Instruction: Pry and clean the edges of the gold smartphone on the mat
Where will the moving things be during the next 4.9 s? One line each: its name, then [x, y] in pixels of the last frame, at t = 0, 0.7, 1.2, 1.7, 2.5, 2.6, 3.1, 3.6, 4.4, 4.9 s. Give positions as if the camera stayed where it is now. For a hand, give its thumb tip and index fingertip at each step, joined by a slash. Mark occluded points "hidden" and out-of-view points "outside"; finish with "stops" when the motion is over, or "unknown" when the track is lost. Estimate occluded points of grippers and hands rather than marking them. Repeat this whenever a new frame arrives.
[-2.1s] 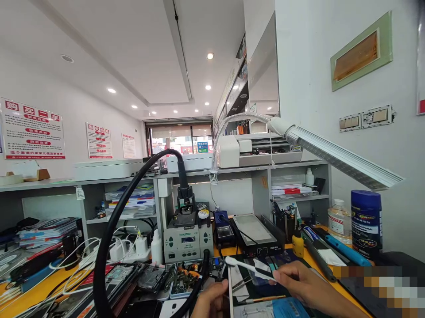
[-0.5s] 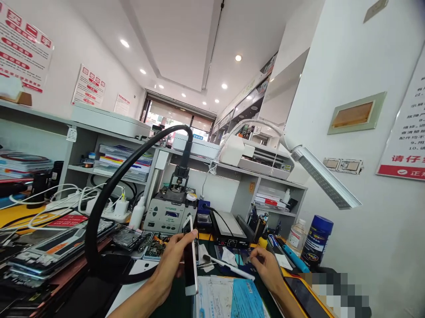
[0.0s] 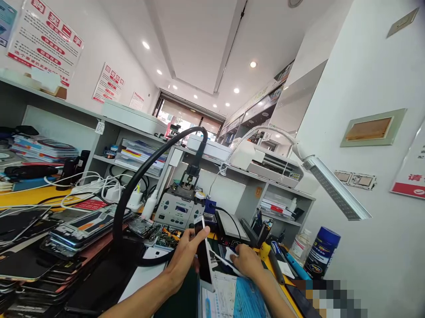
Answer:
gold smartphone with white front: [204, 254] [211, 258] [212, 261] [218, 260] [233, 269] [232, 272] [231, 273] [235, 275] [237, 283] [230, 287]
small white cleaning wipe: [230, 254] [211, 237] [212, 242] [219, 240] [227, 253] [227, 256] [231, 262] [229, 264] [234, 271] [223, 272]
left hand: [208, 226]/[203, 236] [201, 224]/[215, 241] [199, 225]/[213, 243] [200, 226]/[214, 243] [224, 269]/[212, 277] [224, 273]/[210, 276] [227, 279]/[211, 283] [228, 280]/[214, 285] [233, 290]/[223, 298] [230, 290]/[224, 295]
right hand: [232, 252]/[234, 249] [208, 231]/[212, 235] [207, 242]/[211, 240] [214, 242]/[220, 240] [226, 267]/[227, 258] [227, 270]/[227, 261] [227, 275]/[229, 270] [228, 279]/[228, 270] [234, 295]/[233, 275] [221, 290]/[222, 277]

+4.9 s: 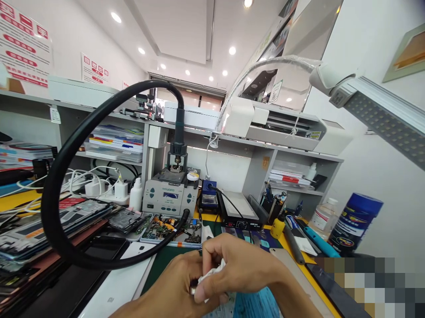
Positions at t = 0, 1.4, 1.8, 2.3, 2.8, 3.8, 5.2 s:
gold smartphone with white front: [222, 292] [219, 271] [218, 272] [222, 271] [220, 273] [219, 275] [193, 228]
small white cleaning wipe: [211, 275] [200, 253] [199, 257] [211, 254] [215, 257] [204, 264] [208, 239]
left hand: [222, 296]/[214, 304] [218, 272]/[208, 284] [215, 274]/[212, 286] [214, 277]/[200, 288] [214, 278]/[199, 288] [215, 278]/[201, 288] [183, 238]/[200, 221]
right hand: [197, 312]/[209, 281] [198, 261]/[194, 263] [194, 264]/[198, 264] [206, 268]/[213, 264] [210, 266]/[212, 263] [205, 269]/[208, 268] [200, 219]/[197, 225]

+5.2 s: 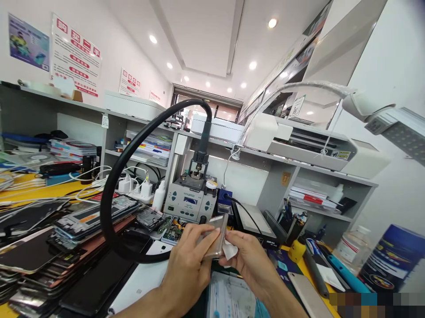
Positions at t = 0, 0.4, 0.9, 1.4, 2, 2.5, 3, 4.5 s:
gold smartphone with white front: [216, 236] [221, 239] [230, 270] [229, 276] [231, 278] stops
small white cleaning wipe: [229, 249] [234, 250] [240, 251] [244, 260] [252, 257] [244, 257] [251, 260] [243, 257]
left hand: [206, 244]/[223, 230] [214, 287]/[235, 254] [219, 240]/[217, 242] [219, 243]/[211, 266] [210, 247]/[205, 261] [209, 247]/[204, 260] [211, 247]/[203, 260] [215, 246]/[209, 265]
right hand: [223, 228]/[218, 234] [225, 233]/[221, 234] [223, 262]/[224, 264] [230, 267]/[234, 270] [237, 265]/[241, 267] [228, 266]/[228, 263] [240, 263]/[244, 268] [231, 261]/[233, 264]

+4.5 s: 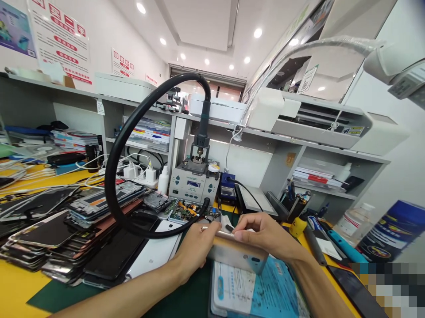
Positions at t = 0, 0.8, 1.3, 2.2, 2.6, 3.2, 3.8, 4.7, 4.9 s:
left hand: [218, 224]/[213, 240] [227, 222]/[219, 244] [223, 223]/[215, 242] [230, 221]/[220, 242] [228, 221]/[219, 241] [224, 222]/[217, 236] [223, 221]/[218, 240] [228, 223]/[219, 242] [229, 223]/[220, 243]
right hand: [233, 236]/[236, 239] [237, 241]/[236, 238] [239, 247]/[236, 238] [237, 243]/[236, 241] [238, 243]/[239, 242] [240, 242]/[239, 243] [239, 242]/[237, 242] [244, 242]/[242, 244] [243, 242]/[243, 245]

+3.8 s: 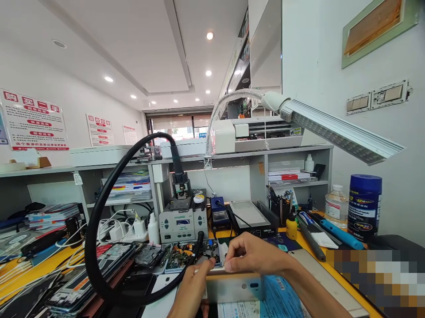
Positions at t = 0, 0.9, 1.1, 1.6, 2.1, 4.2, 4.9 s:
small white cleaning wipe: hidden [236, 262] [236, 261] [237, 261] [239, 256] [240, 264] [243, 268]
right hand: [224, 272]/[227, 272] [229, 270]/[233, 272] [228, 270]/[233, 272] [229, 269]/[233, 271] [232, 267]/[233, 269] [237, 273]/[237, 273] [238, 275]/[241, 275]

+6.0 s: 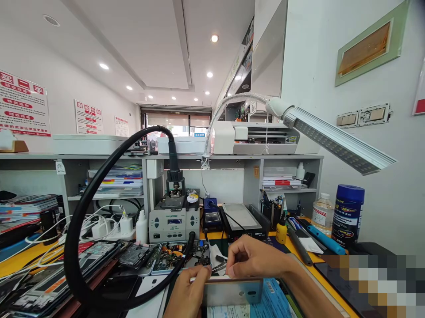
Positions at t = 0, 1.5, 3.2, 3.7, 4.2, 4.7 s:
gold smartphone with white front: [228, 292] [218, 285] [222, 289] stops
small white cleaning wipe: [232, 272] [244, 263] [240, 267] [235, 269] stops
left hand: [210, 262]/[210, 277] [201, 255]/[202, 273] [202, 259]/[205, 274] [206, 271]/[206, 278] [204, 270]/[201, 279] [206, 264]/[207, 281]
right hand: [229, 280]/[230, 279] [237, 270]/[240, 270] [234, 273]/[235, 277] [228, 273]/[230, 278] [222, 274]/[225, 278] [227, 275]/[235, 280]

